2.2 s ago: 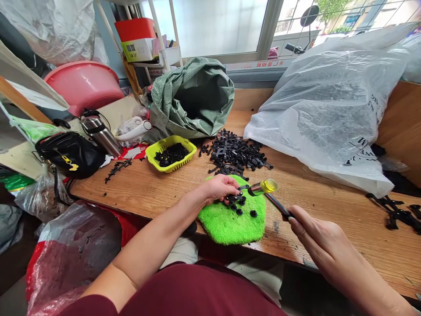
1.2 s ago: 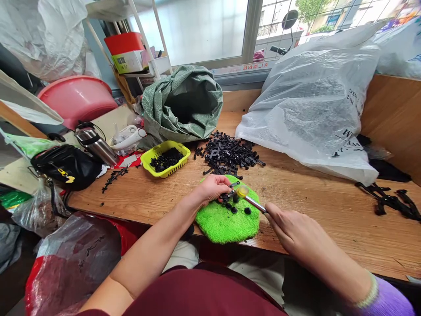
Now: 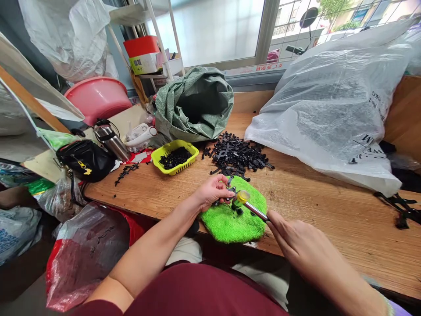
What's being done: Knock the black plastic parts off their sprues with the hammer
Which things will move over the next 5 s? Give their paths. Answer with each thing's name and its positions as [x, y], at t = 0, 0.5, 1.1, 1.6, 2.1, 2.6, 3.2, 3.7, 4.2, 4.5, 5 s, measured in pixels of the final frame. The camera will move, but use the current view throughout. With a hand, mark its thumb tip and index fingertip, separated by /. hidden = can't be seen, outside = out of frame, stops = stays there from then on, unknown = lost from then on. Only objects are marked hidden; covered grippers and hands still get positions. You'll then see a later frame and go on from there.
small hammer with yellow and black head: [250, 206] [249, 207] [294, 207] [279, 214] [277, 203] [276, 211] [302, 212] [297, 211] [289, 215] [287, 210] [295, 213]
black plastic sprue with round parts: [230, 192] [230, 191] [224, 204] [228, 214] [229, 215] [227, 208] [244, 191] stops
left hand: [238, 196]/[227, 185] [238, 196]/[227, 186] [233, 197]/[230, 201] [234, 208]/[236, 213] [233, 209]/[235, 210] [229, 204]/[232, 207] [254, 192]/[245, 189] [257, 196]/[245, 192] [258, 196]/[245, 192] [255, 196]/[243, 192] [254, 194]/[243, 190]
right hand: [271, 224]/[271, 233] [270, 224]/[271, 235] [309, 234]/[303, 243] [298, 238]/[291, 245] [286, 228]/[286, 237] [291, 229]/[289, 240] [308, 227]/[296, 239] [308, 228]/[297, 242] [304, 239]/[299, 244] [307, 236]/[301, 237] [309, 237]/[309, 251]

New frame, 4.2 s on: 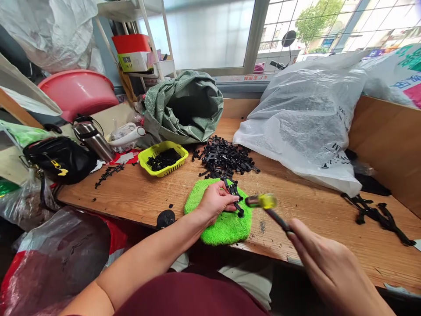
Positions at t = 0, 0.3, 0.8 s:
right hand: [285, 235]/[280, 240] [288, 232]/[283, 233] [289, 233]/[289, 247]

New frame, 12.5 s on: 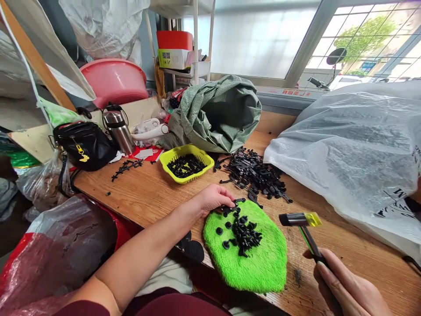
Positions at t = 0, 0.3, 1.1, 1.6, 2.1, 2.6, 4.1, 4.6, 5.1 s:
small hammer with yellow and black head: [307, 235] [282, 223] [272, 217] [259, 214] [265, 214] [263, 215] [271, 224] [262, 228] [264, 225]
left hand: [234, 207]/[235, 203] [235, 207]/[234, 204] [234, 209]/[234, 204] [233, 209]/[234, 203] [234, 209]/[235, 203] [234, 210]/[234, 204] [238, 219]/[227, 206] stops
right hand: [314, 268]/[302, 259] [296, 249]/[290, 252] [287, 241]/[282, 245] [273, 233]/[277, 243] [276, 236]/[276, 245] [274, 235]/[273, 244] [287, 249]/[282, 258] [274, 255]/[268, 258] [274, 250]/[266, 252]

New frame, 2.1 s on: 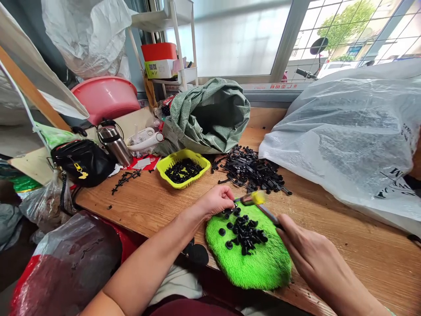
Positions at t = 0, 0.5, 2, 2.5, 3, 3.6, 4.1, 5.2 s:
small hammer with yellow and black head: [263, 209] [262, 210] [270, 218] [261, 224] [262, 220] [248, 227] [271, 217] [276, 236]
black plastic sprue with round parts: [230, 208] [231, 209] [227, 209] [224, 210] [225, 210] [226, 206] [223, 203] [210, 233]
left hand: [234, 207]/[234, 202] [233, 208]/[232, 202] [237, 217]/[226, 206] [235, 217]/[225, 206] [234, 218]/[225, 207] [234, 217]/[225, 205] [230, 210]/[220, 201] [216, 228]/[219, 224]
right hand: [275, 230]/[277, 238] [273, 229]/[274, 238] [286, 241]/[284, 251] [275, 248]/[270, 252] [273, 244]/[267, 247] [271, 249]/[266, 253] [287, 243]/[279, 248] [305, 270]/[283, 262]

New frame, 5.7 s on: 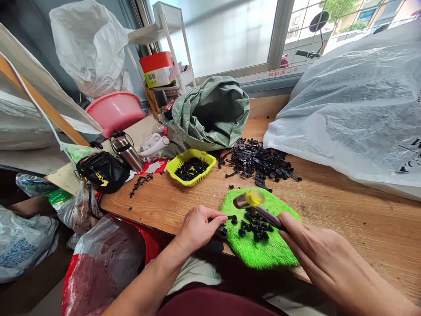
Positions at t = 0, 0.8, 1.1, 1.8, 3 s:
small hammer with yellow and black head: [263, 211] [249, 221] [249, 215] [256, 238] [264, 220]
black plastic sprue with round parts: [224, 224] [222, 224] [224, 223] [216, 209] [219, 204]
left hand: [226, 218]/[228, 218] [223, 218]/[227, 220] [225, 218]/[227, 219] [222, 208]/[217, 204] [223, 200]/[218, 200]
right hand: [280, 234]/[274, 242] [274, 235]/[271, 242] [275, 234]/[273, 242] [287, 260]/[275, 257] [289, 245]/[282, 250]

